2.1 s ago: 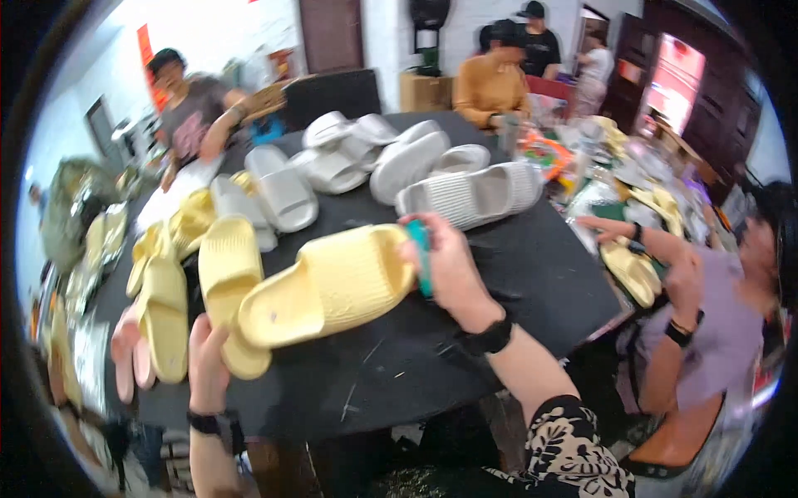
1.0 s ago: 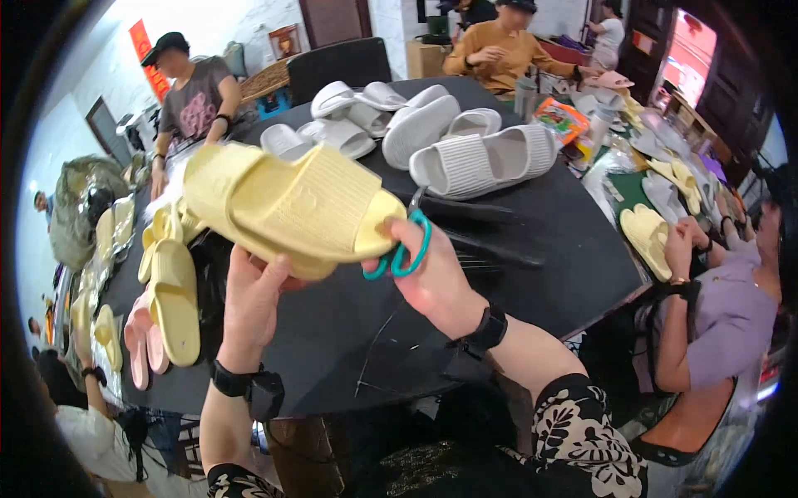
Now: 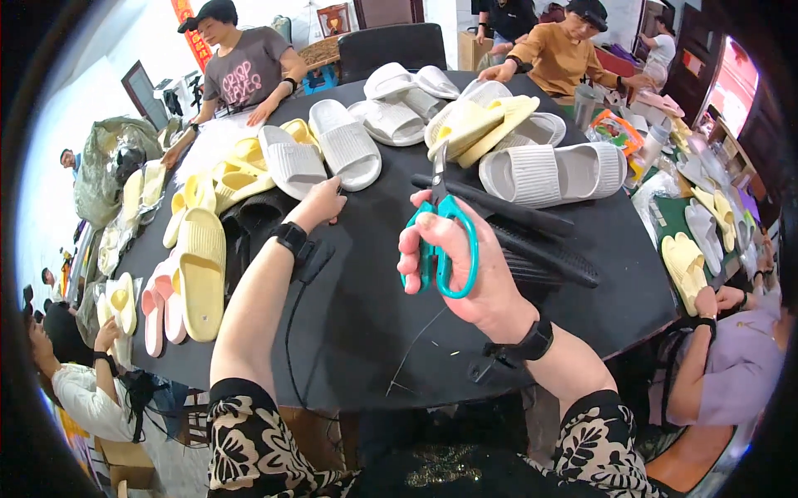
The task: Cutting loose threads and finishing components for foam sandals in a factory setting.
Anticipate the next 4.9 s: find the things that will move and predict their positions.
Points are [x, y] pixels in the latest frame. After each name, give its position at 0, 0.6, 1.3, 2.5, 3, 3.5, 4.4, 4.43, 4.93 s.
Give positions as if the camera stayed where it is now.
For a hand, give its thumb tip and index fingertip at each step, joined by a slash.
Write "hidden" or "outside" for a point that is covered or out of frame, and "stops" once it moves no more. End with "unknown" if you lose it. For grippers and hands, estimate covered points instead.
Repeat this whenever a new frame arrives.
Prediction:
teal-handled scissors: [441, 224] [383, 284] [377, 316] [401, 284] [407, 273] [429, 260] [416, 276] [417, 275] [405, 274]
light grey foam sandal: [293, 163] [316, 236] [314, 247] [314, 247] [323, 248] [334, 259] [340, 265] [341, 267] [355, 327]
light grey foam sandal: [345, 144] [375, 217] [378, 235] [378, 235] [378, 235] [361, 182] [282, 195] [283, 196] [323, 239]
left hand: [343, 199]/[339, 194] [320, 222]/[324, 229] [323, 262]/[323, 269] [261, 428]/[260, 410] [346, 242]/[346, 214] [324, 191]/[323, 204] [279, 247]/[284, 218] [279, 249]/[284, 221] [313, 303]/[319, 276]
right hand: [427, 216]/[418, 203] [372, 292]/[361, 284] [366, 320]/[354, 317] [383, 284]/[378, 281] [393, 272]/[386, 269] [415, 266]/[407, 250] [415, 287]/[419, 257] [414, 287]/[419, 257] [401, 281]/[410, 250]

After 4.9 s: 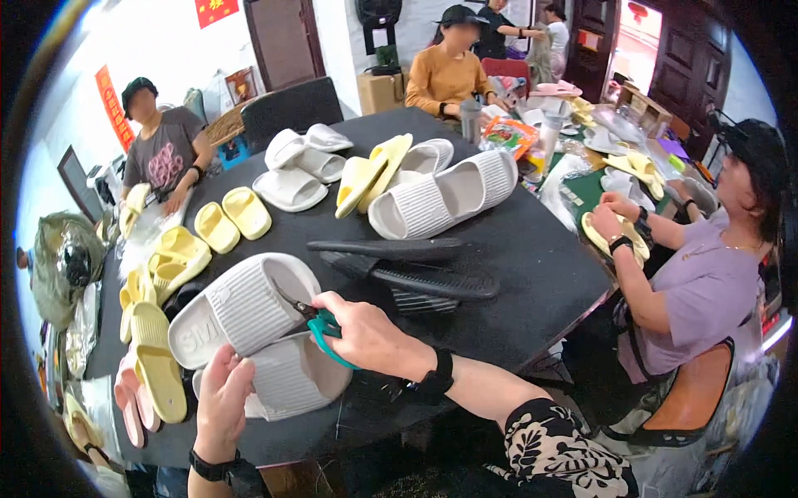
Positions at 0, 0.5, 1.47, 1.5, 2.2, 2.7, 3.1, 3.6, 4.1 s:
teal-handled scissors: [319, 324] [343, 280] [389, 278] [387, 280] [346, 304] [343, 292] [420, 226] [321, 313] [313, 335]
light grey foam sandal: [284, 377] [279, 393] [232, 356] [230, 357] [232, 363] [218, 335] [348, 138] [396, 171] [396, 171]
light grey foam sandal: [243, 309] [272, 307] [336, 339] [334, 338] [303, 348] [289, 331] [372, 166] [395, 214] [395, 214]
yellow foam sandal: [156, 359] [156, 359] [156, 359] [156, 359] [156, 359] [156, 359] [156, 359] [161, 357] [174, 354]
left hand: [248, 363]/[250, 340] [260, 369]/[255, 334] [243, 395]/[257, 384] [241, 393]/[255, 381] [209, 371]/[206, 364] [183, 356]/[184, 348] [161, 357]/[159, 348] [147, 349]/[130, 345] [157, 355]/[156, 345]
right hand: [318, 331]/[318, 302] [325, 294]/[336, 259] [374, 298]/[369, 257] [373, 299]/[368, 259] [339, 324]/[328, 295] [329, 312]/[327, 285] [420, 194]/[417, 193] [301, 321]/[300, 289] [303, 350]/[296, 321]

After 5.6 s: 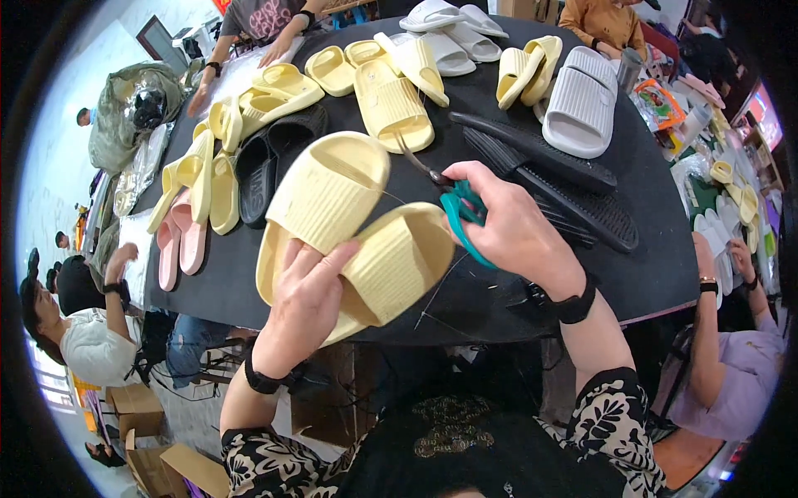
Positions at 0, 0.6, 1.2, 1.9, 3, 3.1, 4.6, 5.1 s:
teal-handled scissors: [454, 199] [454, 216] [439, 200] [440, 201] [535, 126] [535, 125] [677, 197] [612, 176]
yellow foam sandal: [320, 205] [318, 198] [342, 213] [342, 213] [257, 165] [254, 163] [625, 99] [671, 233]
yellow foam sandal: [389, 265] [383, 257] [374, 265] [374, 265] [394, 135] [393, 138] [661, 116] [694, 184]
left hand: [327, 276]/[352, 245] [331, 269]/[354, 236] [306, 244]/[313, 228] [249, 299]/[246, 277] [306, 207]/[301, 200] [307, 203]/[302, 197] [408, 180]/[403, 179] [423, 113]/[410, 101]
right hand: [455, 213]/[453, 175] [471, 228]/[464, 197] [443, 208]/[444, 181] [443, 208]/[443, 185] [519, 129]/[523, 107] [517, 131]/[522, 109] [680, 171]/[681, 172] [596, 169]/[599, 144]

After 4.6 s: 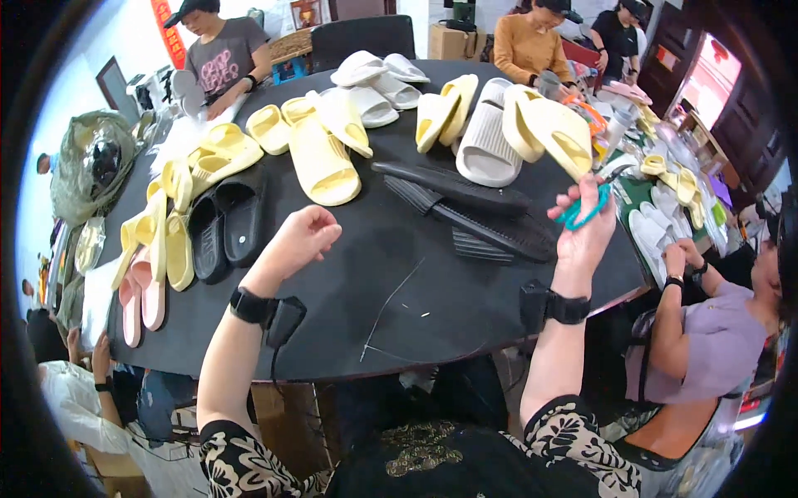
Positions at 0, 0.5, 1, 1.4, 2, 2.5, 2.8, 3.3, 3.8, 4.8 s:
teal-handled scissors: [591, 199] [514, 197] [395, 224] [353, 248] [347, 250] [344, 244] [349, 239] [371, 228] [374, 220] [404, 190]
yellow foam sandal: [524, 124] [584, 236] stops
yellow foam sandal: [555, 132] [582, 193] stops
yellow foam sandal: [322, 159] [319, 157] [298, 177] [280, 198] [280, 198] [280, 198] [280, 198] [280, 198] [280, 198] [282, 248]
yellow foam sandal: [344, 121] [344, 121] [337, 152] [341, 191] [341, 191] [341, 191] [341, 191] [341, 191] [341, 191] [346, 228]
left hand: [338, 229]/[335, 229] [350, 166]/[338, 156] [318, 173]/[319, 178] [304, 204]/[306, 210] [301, 208]/[304, 213] [303, 214]/[306, 220] [297, 237]/[299, 241] [243, 415]/[244, 417] [249, 417]/[246, 399] [307, 207]/[302, 213]
right hand: [589, 176]/[593, 176] [496, 194]/[501, 170] [383, 238]/[378, 221] [344, 257]/[335, 250] [340, 258]/[330, 253] [335, 246]/[329, 245] [337, 242]/[336, 243] [354, 226]/[351, 226] [361, 214]/[358, 211] [390, 194]/[388, 181]

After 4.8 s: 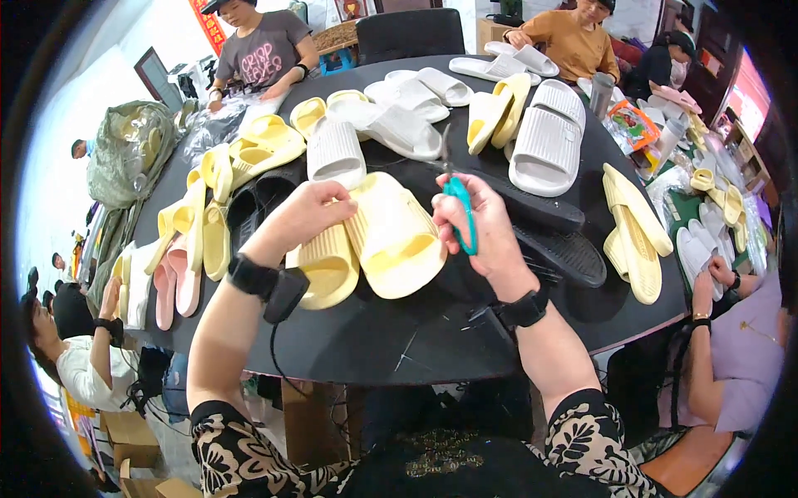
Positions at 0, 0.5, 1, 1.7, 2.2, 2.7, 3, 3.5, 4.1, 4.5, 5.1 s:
teal-handled scissors: [456, 197] [449, 209] [456, 206] [445, 216] [444, 224] [469, 197] [488, 191] [493, 184] [472, 181] [461, 178] [448, 201]
yellow foam sandal: [323, 253] [286, 267] [331, 263] [271, 263] [257, 286] [265, 275] [266, 212] [332, 128] [500, 95] [494, 123] [494, 123]
yellow foam sandal: [393, 234] [354, 208] [386, 194] [365, 244] [377, 267] [402, 240] [419, 208] [402, 93] [535, 74] [507, 83] [507, 83]
left hand: [353, 207]/[348, 213] [294, 193]/[293, 198] [332, 282]/[295, 226] [239, 280]/[242, 269] [235, 258]/[247, 243] [239, 235]/[253, 221] [230, 215]/[242, 206] [256, 153]/[269, 154] [443, 97]/[457, 107] [429, 127]/[427, 134] [236, 217]/[230, 207]
right hand: [440, 201]/[440, 186] [438, 203]/[426, 190] [433, 213]/[443, 190] [435, 235]/[431, 198] [435, 249]/[423, 209] [462, 220]/[445, 182] [482, 201]/[465, 169] [479, 182]/[478, 152] [462, 184]/[458, 151] [458, 184]/[454, 148] [428, 201]/[428, 169]

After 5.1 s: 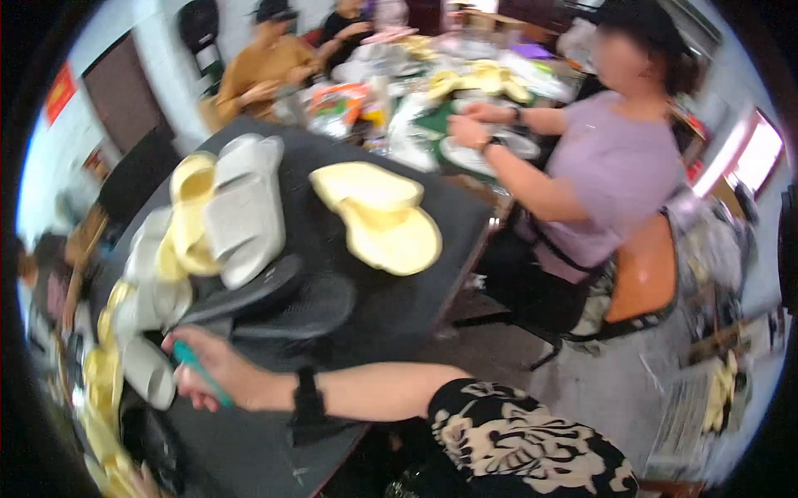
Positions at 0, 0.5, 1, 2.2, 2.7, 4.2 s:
teal-handled scissors: [191, 361] [202, 367] [204, 361] [190, 358] [195, 416] [214, 466]
yellow foam sandal: hidden [119, 482] [117, 477] hidden [151, 428] [171, 443]
yellow foam sandal: hidden [117, 458] [117, 458] [120, 431] [207, 428] [207, 428]
left hand: [136, 459]/[127, 453] [140, 497]/outside unknown
right hand: [175, 381]/[162, 349] [188, 377]/[179, 353] [192, 375]/[184, 350] [180, 373]/[167, 345] [189, 426]/[182, 418] [218, 484]/[212, 473]

